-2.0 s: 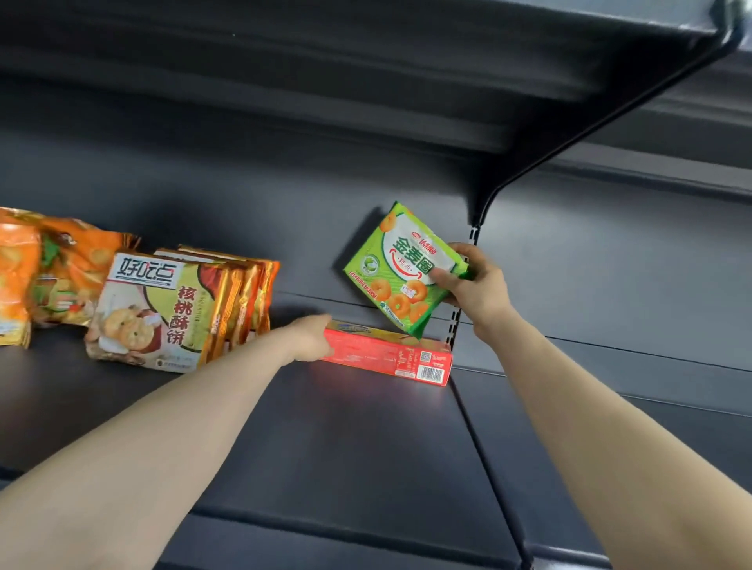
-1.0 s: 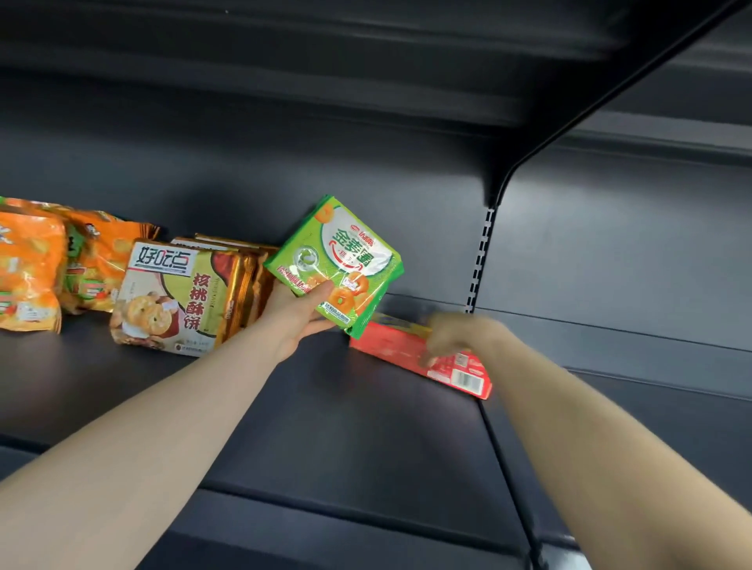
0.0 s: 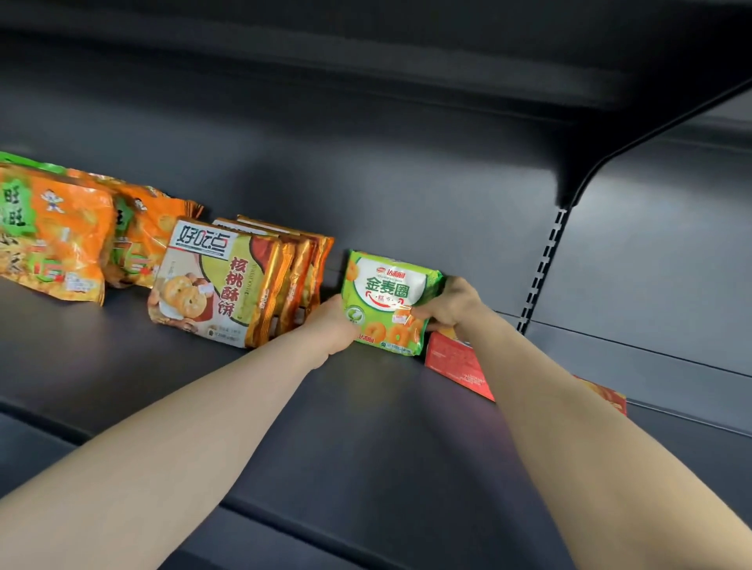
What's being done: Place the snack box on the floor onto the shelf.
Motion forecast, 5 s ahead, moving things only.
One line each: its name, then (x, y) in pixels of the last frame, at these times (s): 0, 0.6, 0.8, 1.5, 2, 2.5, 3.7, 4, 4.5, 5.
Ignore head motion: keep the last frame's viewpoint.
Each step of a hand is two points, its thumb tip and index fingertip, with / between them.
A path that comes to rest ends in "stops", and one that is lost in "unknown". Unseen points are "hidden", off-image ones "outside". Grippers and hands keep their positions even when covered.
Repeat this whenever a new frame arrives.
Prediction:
long red snack box: (482, 370) (501, 382) (521, 394) (622, 451) (622, 451) hidden hidden hidden hidden hidden
left hand: (360, 322)/(361, 310) (349, 325)/(336, 295) (384, 330)/(382, 302) (412, 373)/(412, 339) unknown
right hand: (406, 321)/(420, 299) (436, 325)/(456, 332) (488, 388)/(500, 364) (495, 387)/(491, 361) outside unknown

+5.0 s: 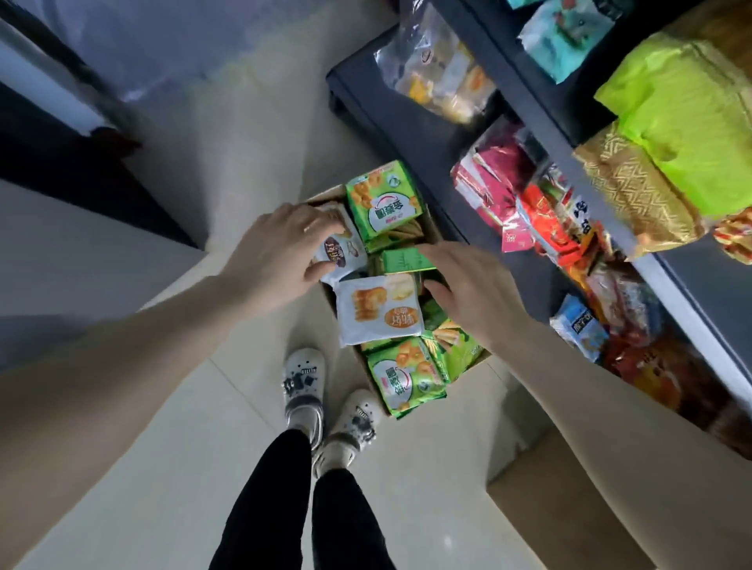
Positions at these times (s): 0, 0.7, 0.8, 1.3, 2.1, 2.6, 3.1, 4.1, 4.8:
green ring biscuit pack: (384, 201) (384, 201) (390, 199) (390, 212) (330, 207) (324, 225) (339, 276) (323, 303) (317, 312)
green ring biscuit pack: (405, 375) (405, 375) (405, 375) (405, 375) (405, 375) (405, 375) (405, 375) (405, 375) (397, 392)
green egg roll box: (403, 260) (404, 254) (409, 251) (426, 251) (424, 264) stops
left hand: (329, 269)/(332, 228) (372, 225)/(372, 184) (376, 213)/(369, 171) (385, 227)/(359, 195) (330, 214)/(305, 202) (326, 232)/(297, 220) (341, 283)/(310, 272) (329, 309)/(299, 301) (321, 316)/(296, 309)
right hand: (433, 286)/(427, 250) (416, 266)/(419, 236) (415, 261)/(425, 238) (439, 247)/(446, 253) (414, 233)/(417, 211) (398, 274)/(394, 259) (432, 327)/(421, 312) (401, 359)/(394, 333) (409, 379)/(398, 352)

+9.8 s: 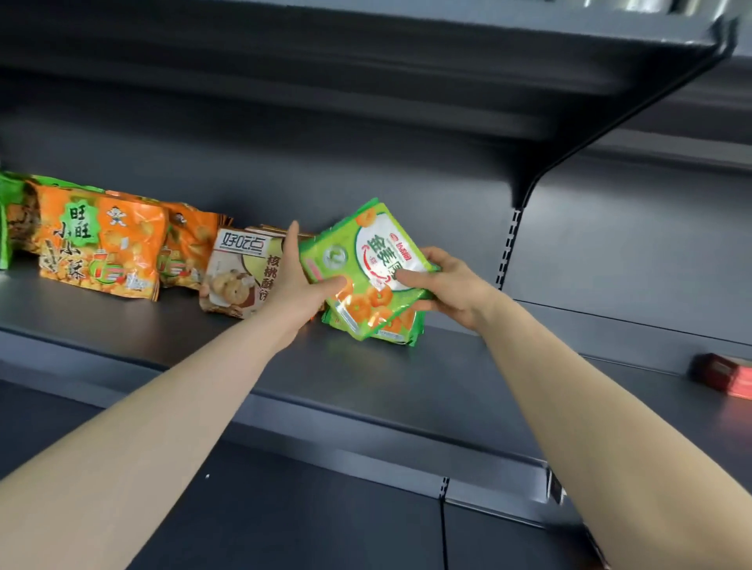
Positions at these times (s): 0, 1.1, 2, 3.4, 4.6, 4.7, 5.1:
green ring biscuit pack: (367, 269) (381, 302) stops
left hand: (344, 282)/(306, 225) (149, 324)/(163, 291) unknown
right hand: (395, 277)/(402, 264) (261, 293)/(263, 286) unknown

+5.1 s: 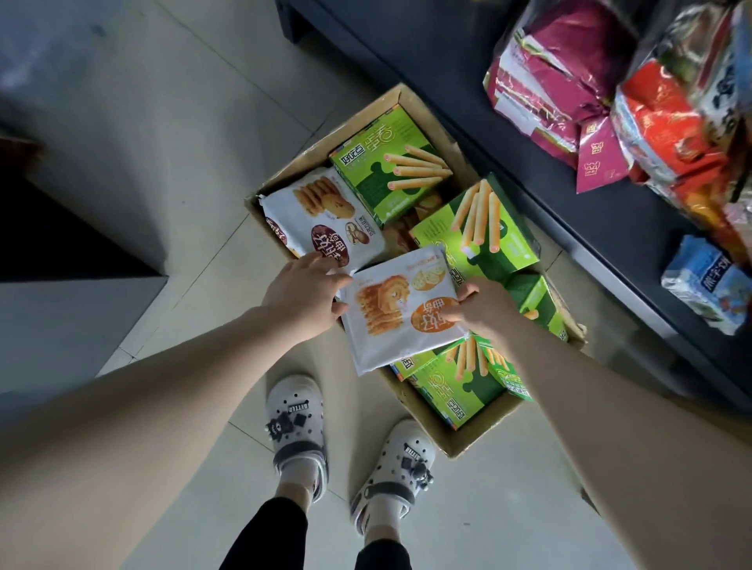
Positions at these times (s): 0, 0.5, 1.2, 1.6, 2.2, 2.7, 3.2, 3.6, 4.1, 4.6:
green egg roll box: (477, 232) (470, 234) (513, 175) (440, 238) (415, 245) (617, 228) hidden hidden hidden hidden
green egg roll box: (529, 323) (529, 323) (529, 323) (519, 341) (565, 335) outside hidden hidden hidden hidden
white cookie pack with orange label: (401, 308) (411, 306) (430, 328) (430, 328) (430, 328) (430, 328) (430, 328) (430, 328) hidden hidden
left hand: (348, 298)/(354, 269) (383, 294)/(389, 266) (487, 197)/(451, 212) (426, 251)/(419, 248) (388, 252)/(385, 221) unknown
right hand: (434, 314)/(454, 303) (506, 259)/(527, 203) (551, 204)/(531, 216) (526, 303)/(519, 268) (587, 336)/(589, 265) unknown

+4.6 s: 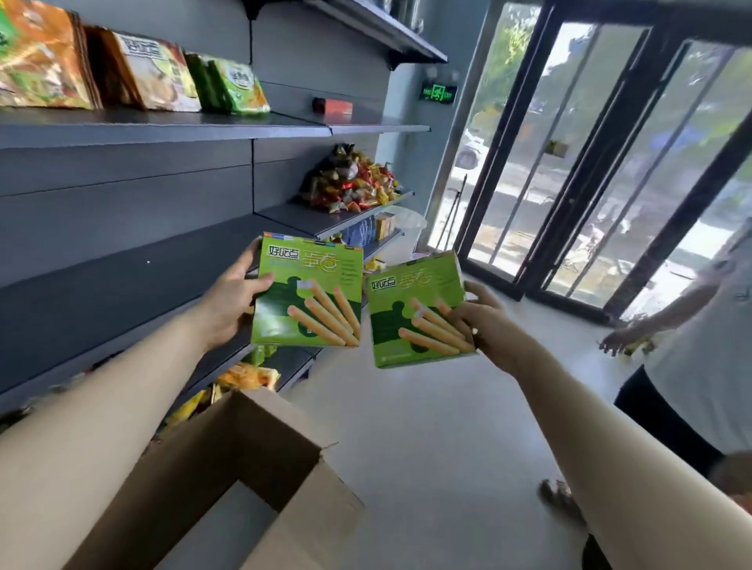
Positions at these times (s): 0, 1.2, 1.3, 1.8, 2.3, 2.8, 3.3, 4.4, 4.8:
green egg roll box: (308, 291) (330, 124) (322, 110) (294, 75) (282, 72) (295, 74) (287, 85) (307, 84) hidden
green egg roll box: (419, 310) (391, 130) (381, 121) (339, 86) (270, 72) (271, 87) (260, 58) (260, 58) hidden
left hand: (274, 276)/(268, 236) (313, 117)/(304, 96) (304, 104)/(297, 83) (268, 68)/(261, 44) (253, 66)/(241, 42) (269, 66)/(261, 50) (268, 81)/(260, 69) (280, 84)/(275, 79) (284, 187)/(271, 180)
right hand: (452, 321)/(449, 291) (401, 137)/(397, 124) (391, 126)/(386, 114) (345, 89)/(340, 88) (275, 78)/(270, 78) (275, 89)/(268, 81) (294, 84)/(286, 80) (280, 82)/(272, 72) (260, 151)/(245, 142)

